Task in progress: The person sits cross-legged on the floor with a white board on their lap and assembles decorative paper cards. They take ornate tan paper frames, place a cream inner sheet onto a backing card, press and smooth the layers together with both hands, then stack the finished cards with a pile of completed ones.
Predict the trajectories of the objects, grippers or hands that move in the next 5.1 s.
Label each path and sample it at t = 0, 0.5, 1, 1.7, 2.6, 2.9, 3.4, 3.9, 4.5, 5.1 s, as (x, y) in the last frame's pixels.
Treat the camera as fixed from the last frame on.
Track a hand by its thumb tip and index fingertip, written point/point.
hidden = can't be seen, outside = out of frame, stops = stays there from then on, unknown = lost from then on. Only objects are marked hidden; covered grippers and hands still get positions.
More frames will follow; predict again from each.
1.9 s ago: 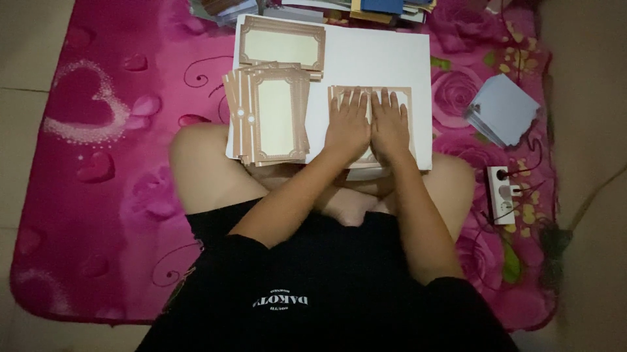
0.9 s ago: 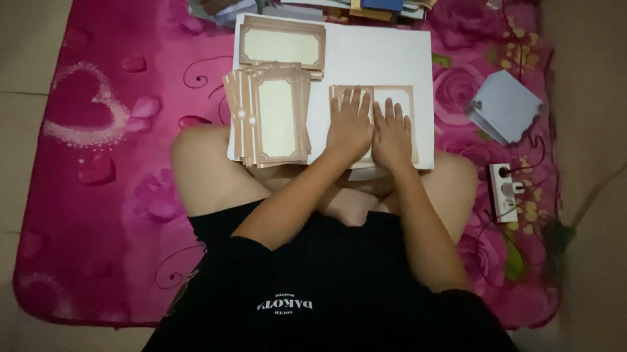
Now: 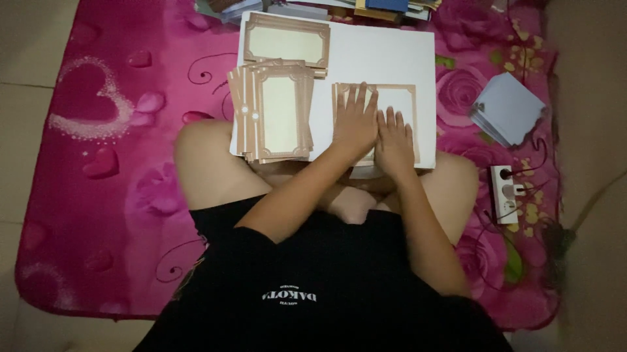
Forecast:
tan-framed cream paper card: (355, 122) (355, 117) (354, 119) (354, 120) (358, 122) (358, 135) (292, 110) (274, 109) stops
tan-framed cream paper card: (393, 119) (393, 119) (393, 119) (393, 119) (393, 119) (393, 119) (393, 119) (393, 119) (379, 119) (381, 116)
left hand: (377, 114)/(376, 93) (375, 109)/(374, 85) (371, 116)/(369, 91) (377, 116)/(376, 96) (378, 131)/(382, 110) (359, 181)/(380, 150) (315, 139)/(322, 130) (381, 140)/(386, 121) (379, 141)/(381, 117) (373, 109)/(373, 107)
right hand: (379, 136)/(380, 113) (379, 135)/(379, 112) (376, 138)/(377, 114) (380, 120)/(381, 98) (383, 124)/(384, 104) (394, 122)/(393, 106) (395, 124)/(399, 107) (392, 137)/(413, 121) (406, 128)/(416, 117) (373, 136)/(374, 120)

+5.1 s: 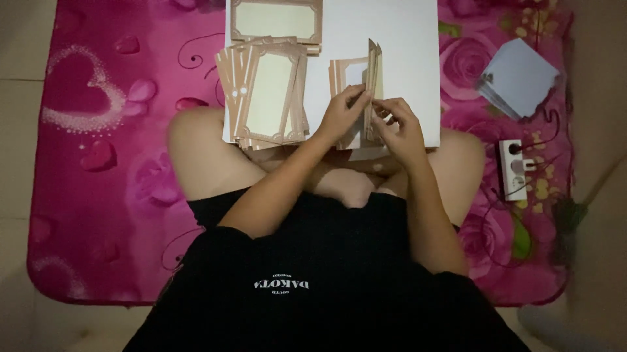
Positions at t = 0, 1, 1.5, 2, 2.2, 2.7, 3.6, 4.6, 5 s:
tan-framed cream paper card: (366, 100) (363, 97) (347, 101) (343, 100) (341, 100) (342, 100) (349, 99) stops
left hand: (371, 90)/(372, 87) (364, 101)/(360, 106) (361, 101)/(362, 77) (363, 97)/(367, 73) (363, 95)/(366, 72) (363, 98)/(366, 74) (367, 98)/(367, 71) (382, 84)/(378, 52) (368, 88)/(367, 65)
right hand: (371, 119)/(372, 102) (397, 114)/(395, 93) (377, 123)/(370, 94) (378, 103)/(376, 75) (377, 118)/(377, 91) (377, 100)/(375, 73) (379, 105)/(377, 82) (381, 115)/(382, 91) (376, 110)/(374, 87)

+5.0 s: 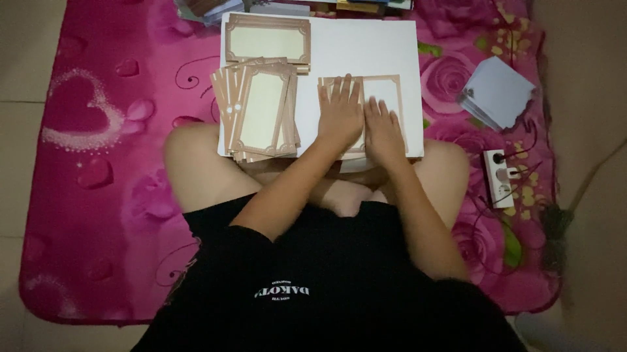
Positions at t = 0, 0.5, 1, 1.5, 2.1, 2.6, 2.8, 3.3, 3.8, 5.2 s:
right hand: (368, 125)/(365, 104) (364, 106)/(358, 83) (368, 107)/(365, 82) (369, 121)/(369, 96) (370, 123)/(371, 99) (373, 130)/(373, 107) (373, 115)/(372, 91) (369, 110)/(369, 86) (369, 116)/(367, 89) (372, 129)/(371, 105)

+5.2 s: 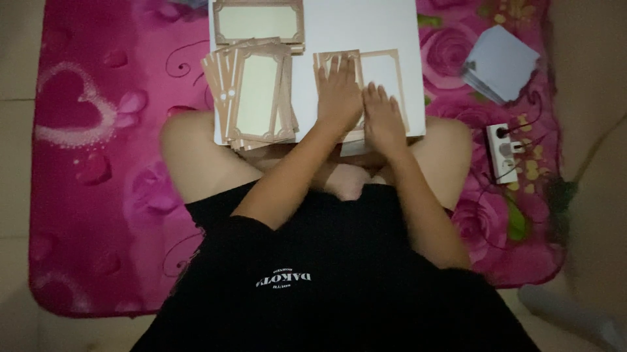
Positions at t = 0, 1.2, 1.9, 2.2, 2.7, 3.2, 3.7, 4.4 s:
tan-framed cream paper card: (339, 92) (341, 92) (340, 97) (340, 96) (343, 99) (345, 116) (263, 94) (260, 94)
tan-framed cream paper card: (378, 89) (378, 89) (378, 89) (378, 89) (378, 89) (378, 89) (378, 89) (364, 92)
left hand: (360, 89)/(349, 59) (359, 84)/(356, 59) (361, 92)/(358, 69) (356, 90)/(353, 65) (361, 106)/(362, 80) (345, 158)/(372, 135) (288, 139)/(295, 121) (364, 102)/(370, 91)
right hand: (367, 112)/(366, 87) (367, 113)/(366, 89) (367, 102)/(364, 77) (367, 96)/(363, 71) (362, 77)/(361, 58) (383, 68)/(378, 56) (379, 116)/(409, 97) (395, 106)/(405, 86)

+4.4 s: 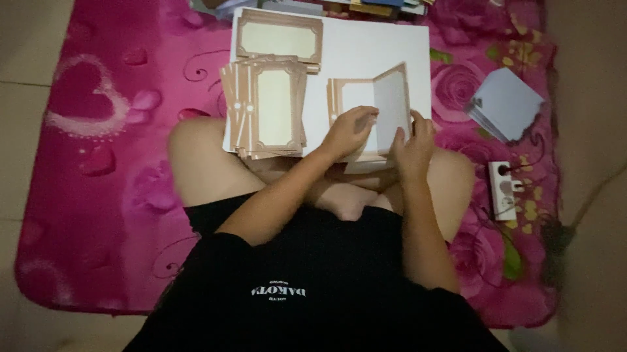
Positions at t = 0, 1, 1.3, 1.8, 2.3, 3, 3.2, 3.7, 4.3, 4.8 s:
tan-framed cream paper card: (373, 116) (350, 111) (344, 115) (342, 117) (340, 115) (343, 114) (343, 117) (341, 117) (344, 114) (346, 108)
left hand: (371, 122)/(377, 112) (354, 107)/(340, 77) (365, 123)/(372, 99) (364, 118)/(363, 95) (358, 119)/(364, 94) (359, 120)/(364, 94) (365, 122)/(365, 95) (364, 106)/(364, 79) (368, 110)/(357, 84) (356, 96)/(358, 84)
right hand: (401, 129)/(411, 111) (376, 137)/(372, 110) (377, 143)/(371, 118) (376, 142)/(373, 114) (376, 132)/(372, 106) (377, 139)/(374, 111) (374, 119)/(372, 93) (372, 135)/(369, 111) (371, 122)/(370, 99) (374, 129)/(373, 104)

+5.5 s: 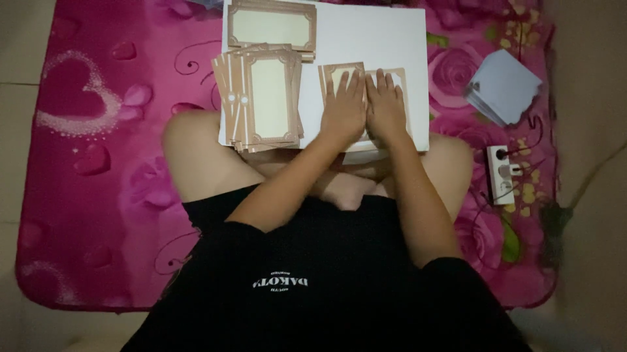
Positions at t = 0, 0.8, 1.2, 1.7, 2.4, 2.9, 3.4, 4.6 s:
tan-framed cream paper card: (344, 103) (347, 100) (348, 102) (349, 103) (349, 101) (347, 105) (347, 122) (263, 100)
left hand: (363, 102)/(363, 79) (351, 92)/(356, 76) (357, 93)/(360, 74) (357, 97)/(356, 70) (363, 94)/(361, 67) (366, 97)/(366, 73) (364, 169)/(371, 130) (365, 162)/(374, 115)
right hand: (369, 101)/(368, 75) (375, 114)/(369, 90) (375, 111)/(370, 87) (371, 85)/(365, 63) (374, 97)/(369, 71) (372, 106)/(369, 81) (385, 120)/(379, 98) (386, 119)/(380, 104)

